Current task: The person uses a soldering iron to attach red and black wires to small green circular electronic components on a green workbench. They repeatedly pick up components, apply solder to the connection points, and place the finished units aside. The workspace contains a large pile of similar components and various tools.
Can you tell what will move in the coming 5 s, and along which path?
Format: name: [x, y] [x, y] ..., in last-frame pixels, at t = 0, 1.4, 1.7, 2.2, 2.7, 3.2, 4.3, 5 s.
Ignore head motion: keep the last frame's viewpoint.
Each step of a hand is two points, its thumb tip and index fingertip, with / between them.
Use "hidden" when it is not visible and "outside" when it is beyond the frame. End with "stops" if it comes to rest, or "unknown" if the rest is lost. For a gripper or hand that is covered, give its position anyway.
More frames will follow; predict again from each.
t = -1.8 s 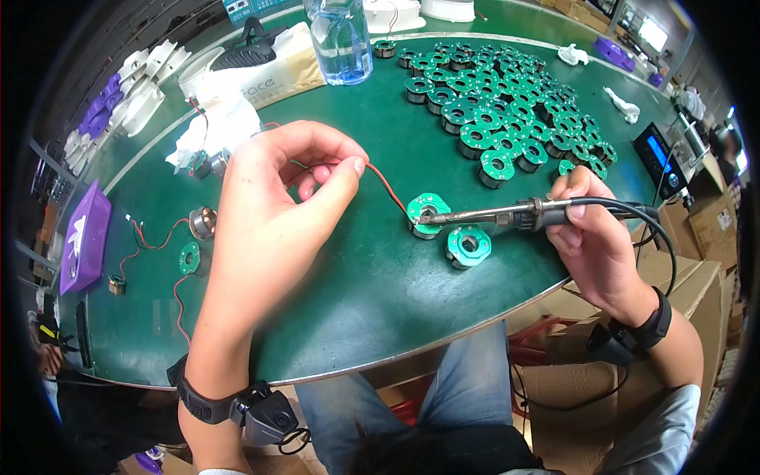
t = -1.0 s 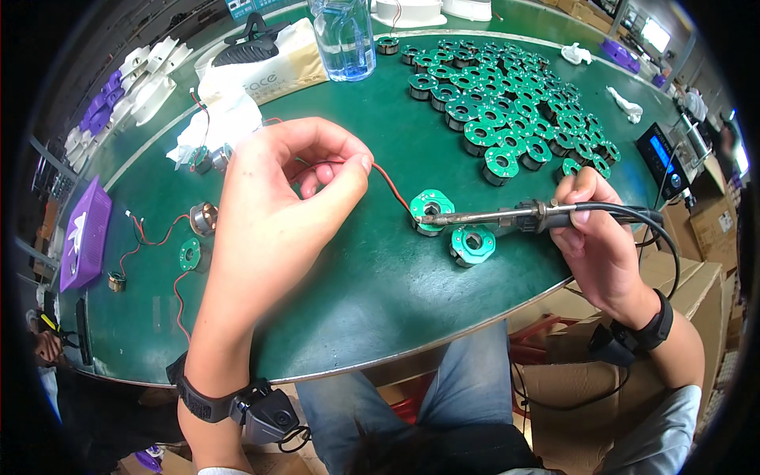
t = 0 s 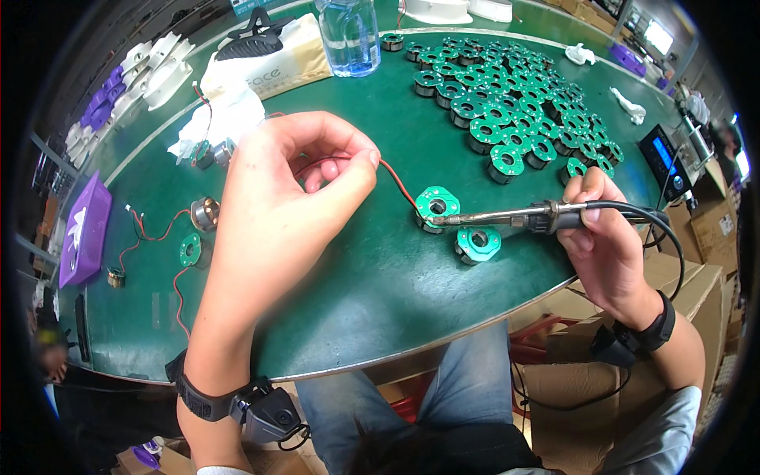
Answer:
soldering iron: [546, 216] [547, 213] [547, 218] [544, 219] [543, 218] [574, 180] [609, 141] [593, 148]
round green circuit component: [477, 243] [477, 243] [477, 243] [477, 243] [477, 243] [477, 243] hidden [491, 182]
left hand: [374, 159]/[364, 166] [376, 164]/[369, 169] [376, 163]/[369, 168] [376, 166]/[366, 170] [374, 166]/[367, 169] [399, 333]/[408, 329] unknown
right hand: [591, 207]/[593, 206] [592, 209]/[593, 201] [590, 209]/[592, 207] [589, 214]/[589, 204] [588, 210]/[588, 206] [616, 184]/[620, 188] [638, 152]/[644, 164] [632, 155]/[640, 173]

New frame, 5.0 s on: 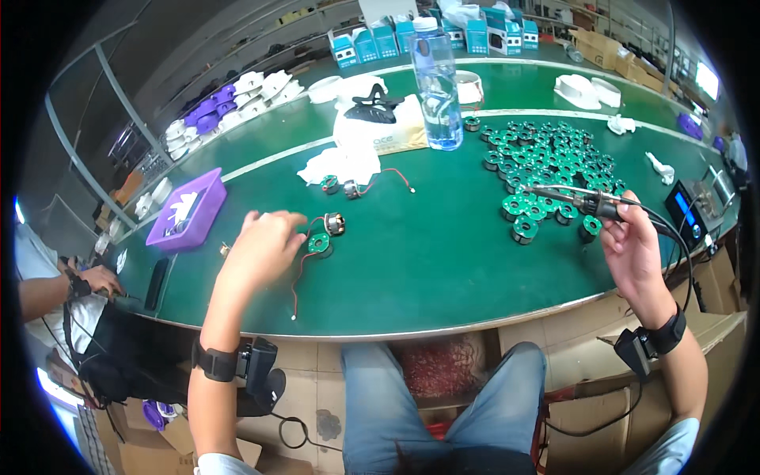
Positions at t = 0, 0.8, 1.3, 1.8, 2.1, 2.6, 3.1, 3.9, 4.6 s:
soldering iron: [594, 203] [593, 207] [597, 202] [579, 228] [556, 238] [546, 241] [571, 212] [594, 196] [558, 251]
round green circuit component: [319, 245] [337, 210] [477, 240] [481, 242] [478, 236] stops
round green circuit component: [334, 223] [334, 230] [503, 253] [506, 254] [503, 248] [503, 248] [503, 248] [492, 254] [472, 265]
red and black wire lead: [296, 283] [390, 255] [465, 233] [465, 239] [459, 229] [454, 227] [444, 224] stops
red and black wire lead: [312, 222] [404, 240] [471, 253] [474, 255] [469, 247] [468, 245] [471, 246] [474, 257] [434, 238]
left hand: [301, 232]/[298, 227] [331, 196]/[318, 217] [457, 221]/[442, 232] [458, 231]/[448, 237] [450, 227]/[445, 230] [446, 228]/[441, 231] [455, 236]/[460, 217] [445, 259]/[459, 250] [426, 244]/[427, 237]
right hand: [621, 205]/[631, 217] [615, 208]/[623, 215] [624, 203]/[627, 213] [607, 224]/[610, 224] [588, 231]/[587, 235] [576, 236]/[578, 236] [604, 210]/[607, 215] [625, 197]/[627, 205] [591, 241]/[592, 245]

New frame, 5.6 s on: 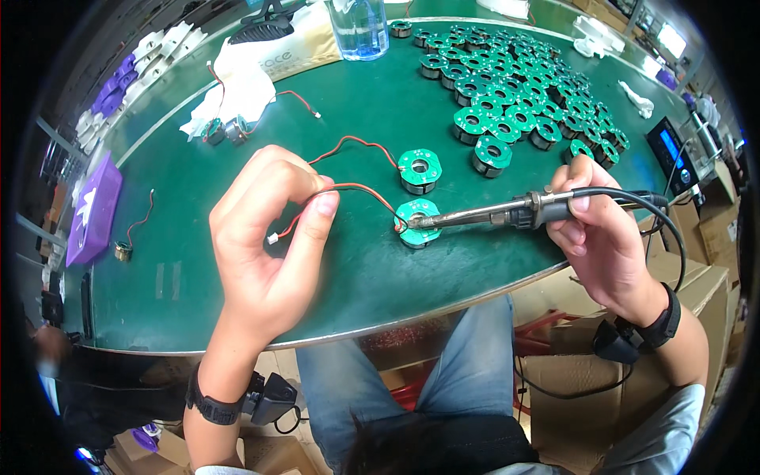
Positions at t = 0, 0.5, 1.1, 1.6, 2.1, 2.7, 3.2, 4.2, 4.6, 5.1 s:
soldering iron: [530, 210] [528, 211] [527, 213] [527, 213] [529, 213] [531, 213] [533, 217] [535, 217] [554, 179] [572, 146]
red and black wire lead: [341, 186] [340, 188] [338, 190] [338, 189] [336, 191] [323, 214] [323, 223] [319, 230] [317, 233] hidden
left hand: [325, 197]/[309, 207] [327, 197]/[315, 208] [327, 197]/[315, 207] [325, 198]/[309, 209] [323, 200]/[311, 209] [314, 224]/[294, 236] [315, 232]/[296, 246] unknown
right hand: [580, 195]/[581, 202] [578, 200]/[577, 201] [578, 200]/[579, 203] [576, 203]/[575, 195] [579, 200]/[579, 203] [581, 200]/[584, 205] [582, 205]/[580, 196] [583, 204]/[586, 203] [597, 175]/[600, 178] [615, 149]/[623, 166]

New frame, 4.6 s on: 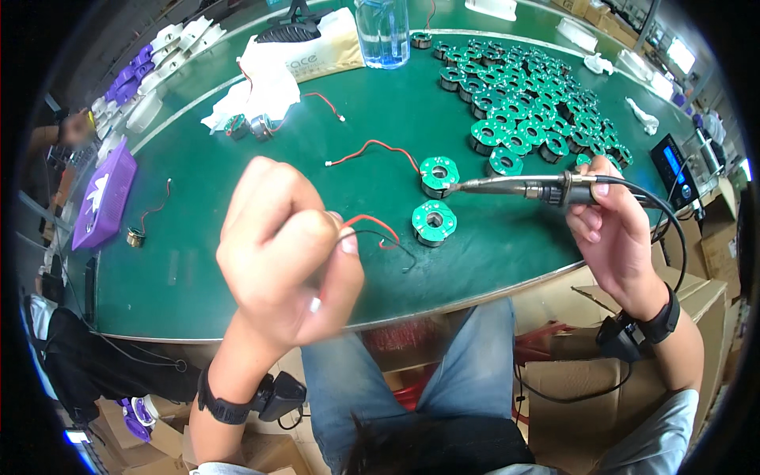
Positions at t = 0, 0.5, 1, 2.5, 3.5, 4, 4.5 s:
soldering iron: [559, 189] [577, 160] [557, 174] [541, 191] [543, 188] [543, 192] [550, 183]
red and black wire lead: [373, 141] [373, 141] [397, 145] [412, 175] [387, 170] stops
left hand: [336, 238]/[319, 247] [406, 348]/[402, 341] [379, 159]/[397, 143] [393, 178]/[395, 175] [367, 173]/[371, 168] stops
right hand: [599, 186]/[602, 189] [616, 163]/[623, 179] [594, 174]/[597, 182] [580, 183]/[582, 183] stops

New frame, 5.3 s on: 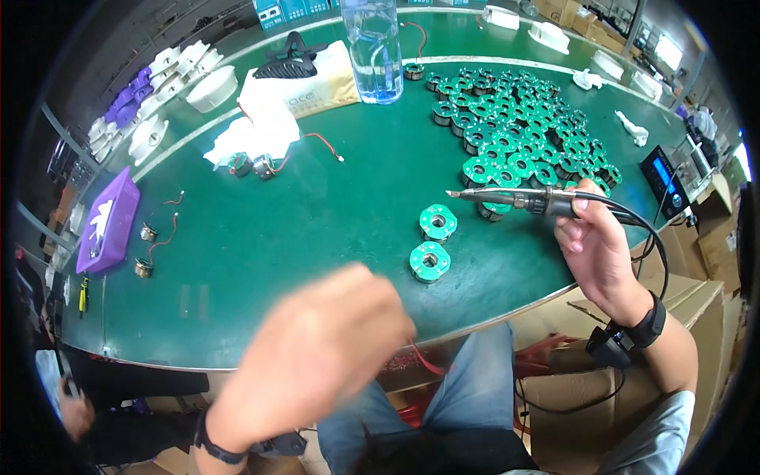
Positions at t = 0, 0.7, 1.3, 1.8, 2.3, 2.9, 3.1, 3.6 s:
soldering iron: [544, 201] [580, 155] [577, 131] [575, 122] [596, 139] [587, 150] stops
left hand: [387, 343]/[395, 333] [460, 354]/[460, 263] [519, 314]/[485, 219] [538, 282]/[507, 202] [536, 273]/[504, 200] [177, 229]/[177, 234] [183, 205]/[185, 208] [190, 203]/[193, 202]
right hand: [581, 201]/[586, 205] [618, 165]/[616, 168] [614, 143]/[598, 131] [614, 139]/[600, 130] [625, 145]/[612, 137] [621, 159]/[611, 149] stops

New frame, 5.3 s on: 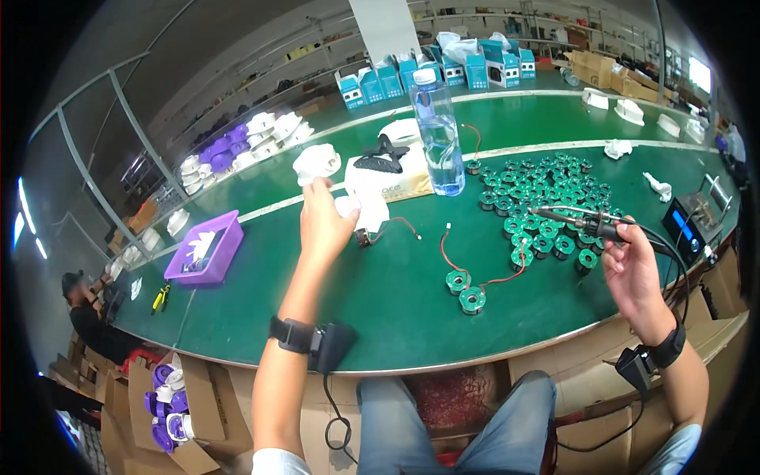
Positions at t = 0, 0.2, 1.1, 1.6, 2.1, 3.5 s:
round green component with wire lead: hidden hidden hidden [363, 271] [387, 278] [382, 273]
round green component with wire lead: [362, 237] hidden hidden [365, 262] [432, 250] [432, 250]
crumpled white tissue: [367, 208] [364, 236] stops
left hand: [361, 213]/[341, 192] [370, 232]/[365, 219] [376, 247]/[373, 244] [356, 217]/[354, 214] [382, 247]/[381, 237] [447, 309]/[447, 302]

